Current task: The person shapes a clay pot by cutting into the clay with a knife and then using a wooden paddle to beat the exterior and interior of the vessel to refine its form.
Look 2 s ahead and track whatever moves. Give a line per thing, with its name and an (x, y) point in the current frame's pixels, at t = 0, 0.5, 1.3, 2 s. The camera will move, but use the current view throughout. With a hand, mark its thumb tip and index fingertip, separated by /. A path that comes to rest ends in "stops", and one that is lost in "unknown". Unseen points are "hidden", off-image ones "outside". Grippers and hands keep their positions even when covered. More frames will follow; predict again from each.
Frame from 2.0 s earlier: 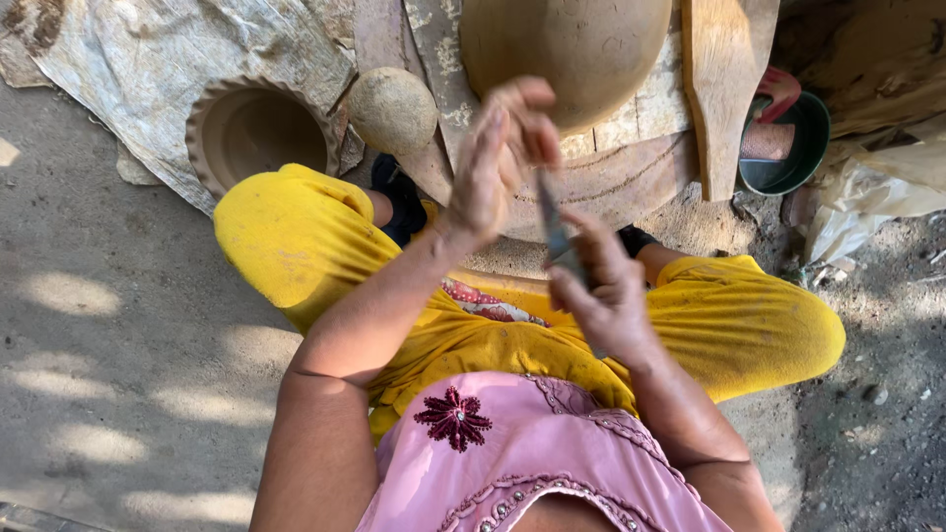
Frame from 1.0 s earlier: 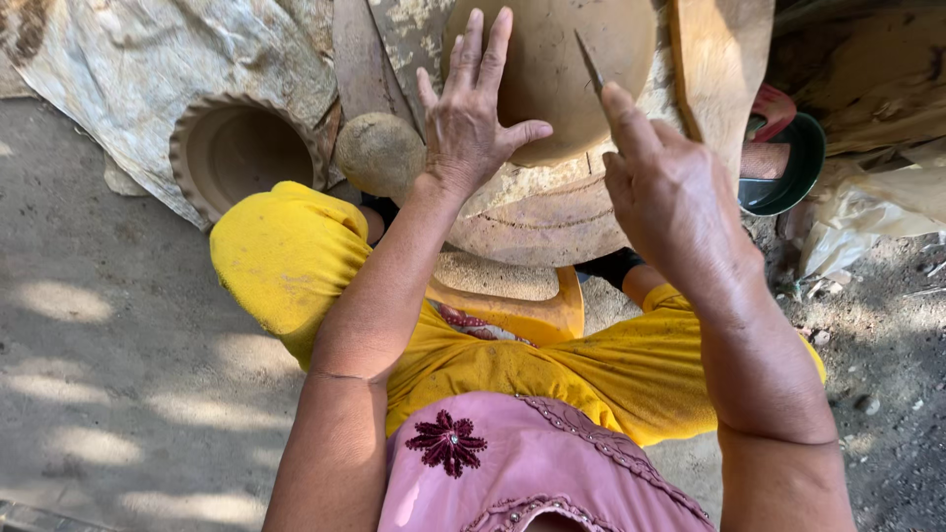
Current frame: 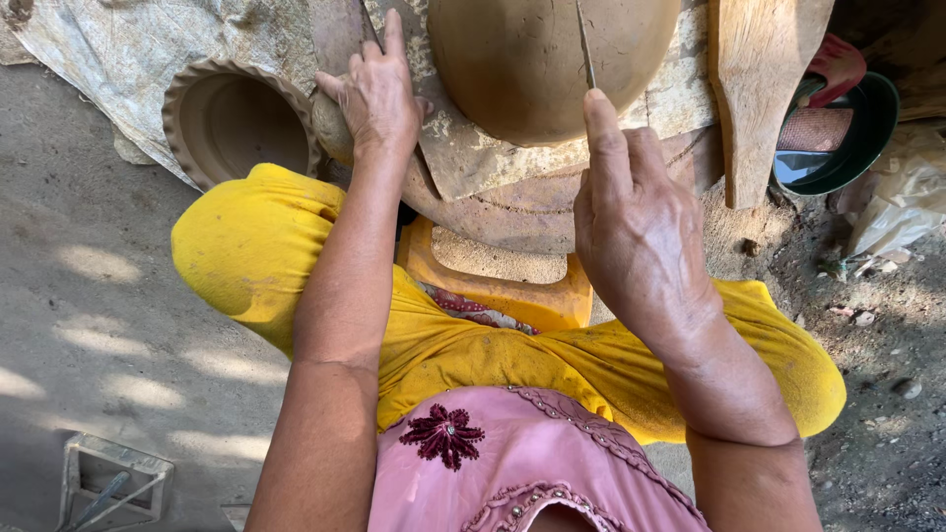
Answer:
knife with green handle: (591, 86) (592, 108) (583, 103) (583, 97)
left hand: (421, 104)/(382, 10) (429, 89)/(399, 19) (426, 90)/(392, 18) (422, 87)/(392, 11)
right hand: (595, 178)/(603, 91) (583, 159)/(605, 99) (575, 150)/(596, 98) (576, 137)/(597, 84)

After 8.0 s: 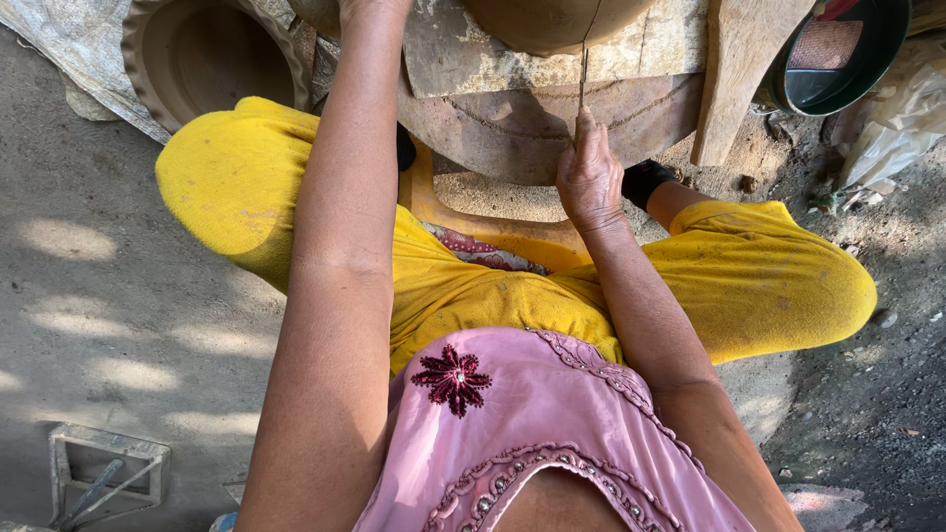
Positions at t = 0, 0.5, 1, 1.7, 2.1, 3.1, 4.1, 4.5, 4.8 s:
knife with green handle: (581, 109) (577, 106) (577, 119) (558, 199) (626, 182) (683, 149) (665, 143) (658, 128) (680, 111)
round wooden turntable: (544, 30) (544, 30) (544, 30) outside outside outside outside (572, 6) (592, 27)
dome-shaped clay pot: (556, 15) (556, 15) (556, 15) outside outside outside outside outside (610, 17)
flat wooden paddle: (746, 52) (746, 52) (746, 52) (764, 22) (740, 47) (524, 149) (365, 16) outside outside
round stone ball: (319, 9) (319, 9) (319, 9) outside hidden hidden hidden outside (895, 9)
worn square board: (553, 37) (553, 37) (553, 37) outside outside outside outside (580, 10) (598, 32)
right hand: (575, 143)/(587, 108) (574, 146)/(584, 110) (575, 156)/(583, 123) (552, 216)/(561, 181) (614, 208)/(635, 167) (661, 176)/(706, 117) (646, 182)/(682, 114) (646, 171)/(675, 107) (666, 162)/(696, 91)

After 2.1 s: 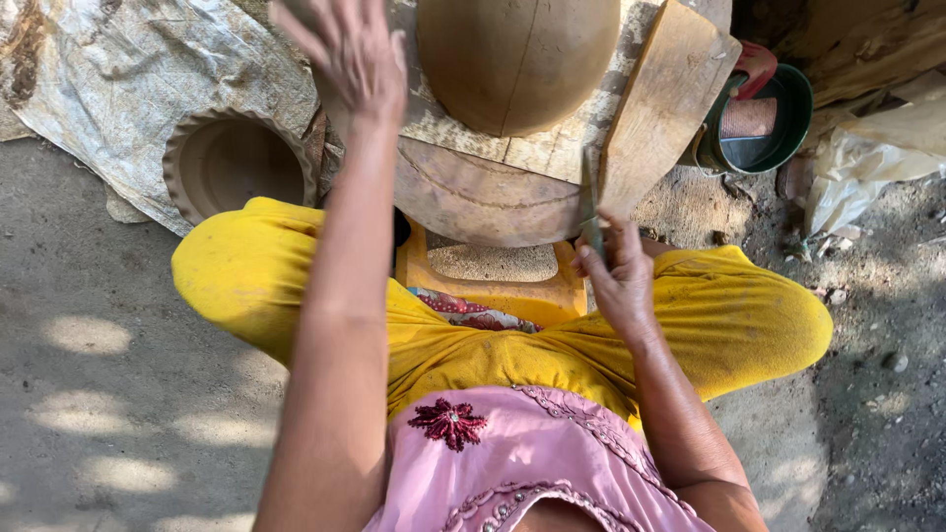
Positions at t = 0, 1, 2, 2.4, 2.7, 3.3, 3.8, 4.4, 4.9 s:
knife with green handle: (591, 222) (632, 191) (614, 187) (605, 176) (620, 162) (620, 153) (622, 157) (616, 163) (613, 158)
round wooden turntable: (517, 62) (507, 48) (513, 66) (532, 87) (554, 103) stops
dome-shaped clay pot: (517, 50) (518, 31) (532, 53) (546, 76) (567, 97) stops
flat wooden paddle: (662, 111) (500, 199) (365, 104) (366, 81) (391, 83) stops
round stone ball: hidden hidden hidden (717, 35) (761, 83) stops
worn square board: (517, 65) (511, 50) (528, 75) (539, 90) (557, 107) stops
left hand: (392, 36)/outside (480, 106)/(413, 58) (563, 251)/(559, 186) (521, 265)/(538, 209) (522, 256)/(521, 199) (519, 246)/(519, 199) (512, 241)/(516, 197) (504, 230)/(510, 190) (503, 229)/(509, 189)
right hand: (584, 245)/(597, 209) (617, 215)/(647, 165) (603, 219)/(623, 164) (601, 210)/(615, 159) (616, 202)/(630, 146) (620, 197)/(630, 141) (613, 197)/(635, 142) (611, 200)/(628, 144) (609, 196)/(624, 145)

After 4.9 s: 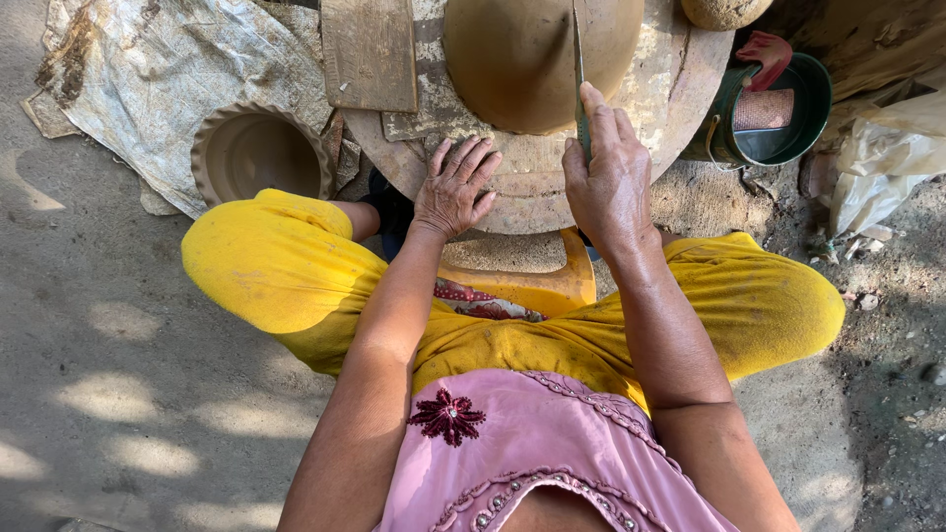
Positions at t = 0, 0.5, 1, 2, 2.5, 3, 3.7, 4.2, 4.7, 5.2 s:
knife with green handle: (581, 100) (581, 94) (582, 87) (581, 88) (580, 99) (580, 103) (574, 123) (571, 134) (565, 144) (562, 147)
right hand: (579, 143)/(591, 86) (580, 137)/(589, 79) (583, 134)/(591, 74) (582, 133)/(590, 74) (579, 140)/(589, 84) (574, 153)/(587, 104) (562, 161)/(583, 121) (559, 169)/(578, 133) (557, 178)/(573, 144) (559, 184)/(567, 148)

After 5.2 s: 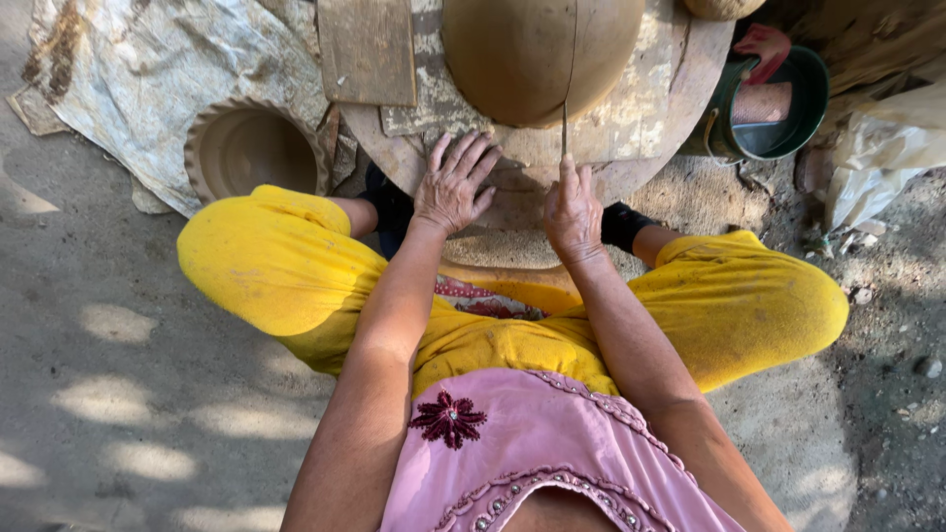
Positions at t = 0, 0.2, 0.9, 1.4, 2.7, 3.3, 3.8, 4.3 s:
knife with green handle: (565, 154) (558, 154) (559, 161) (560, 170) (544, 217) (511, 227) (564, 89) (554, 58)
left hand: (492, 189)/(497, 146) (490, 194)/(490, 151) (492, 194)/(493, 153) (493, 195)/(497, 154) (511, 164)/(504, 145) (474, 147)/(473, 130) (464, 156)/(412, 77) (465, 159)/(422, 78)
right hand: (559, 190)/(570, 155) (557, 193)/(564, 156) (557, 199)/(565, 163) (557, 208)/(567, 174) (539, 225)/(543, 187) (500, 228)/(507, 216) (540, 62)/(562, 91) (532, 41)/(556, 77)

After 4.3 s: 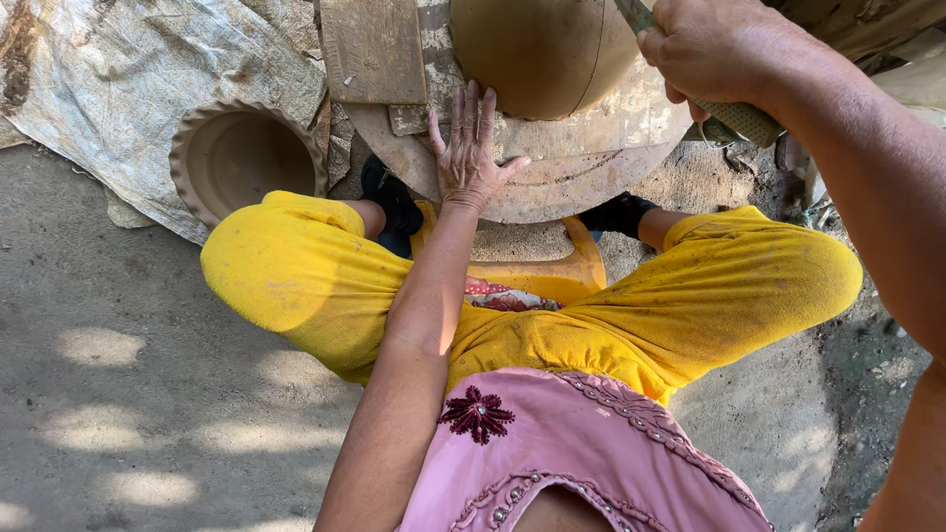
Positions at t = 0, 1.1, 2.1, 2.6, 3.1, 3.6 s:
knife with green handle: (665, 47) (665, 38) (704, 3) (728, 18) (703, 45) (658, 64)
left hand: (527, 164)/(487, 91) (529, 159)/(489, 86) (538, 152)/(485, 83) (604, 98)/outside stops
right hand: (647, 34)/(663, 66) (644, 29)/(656, 45) (645, 10)/(664, 23) (678, 13)/(697, 26) (662, 34)/(680, 48) (618, 52)/(639, 69)

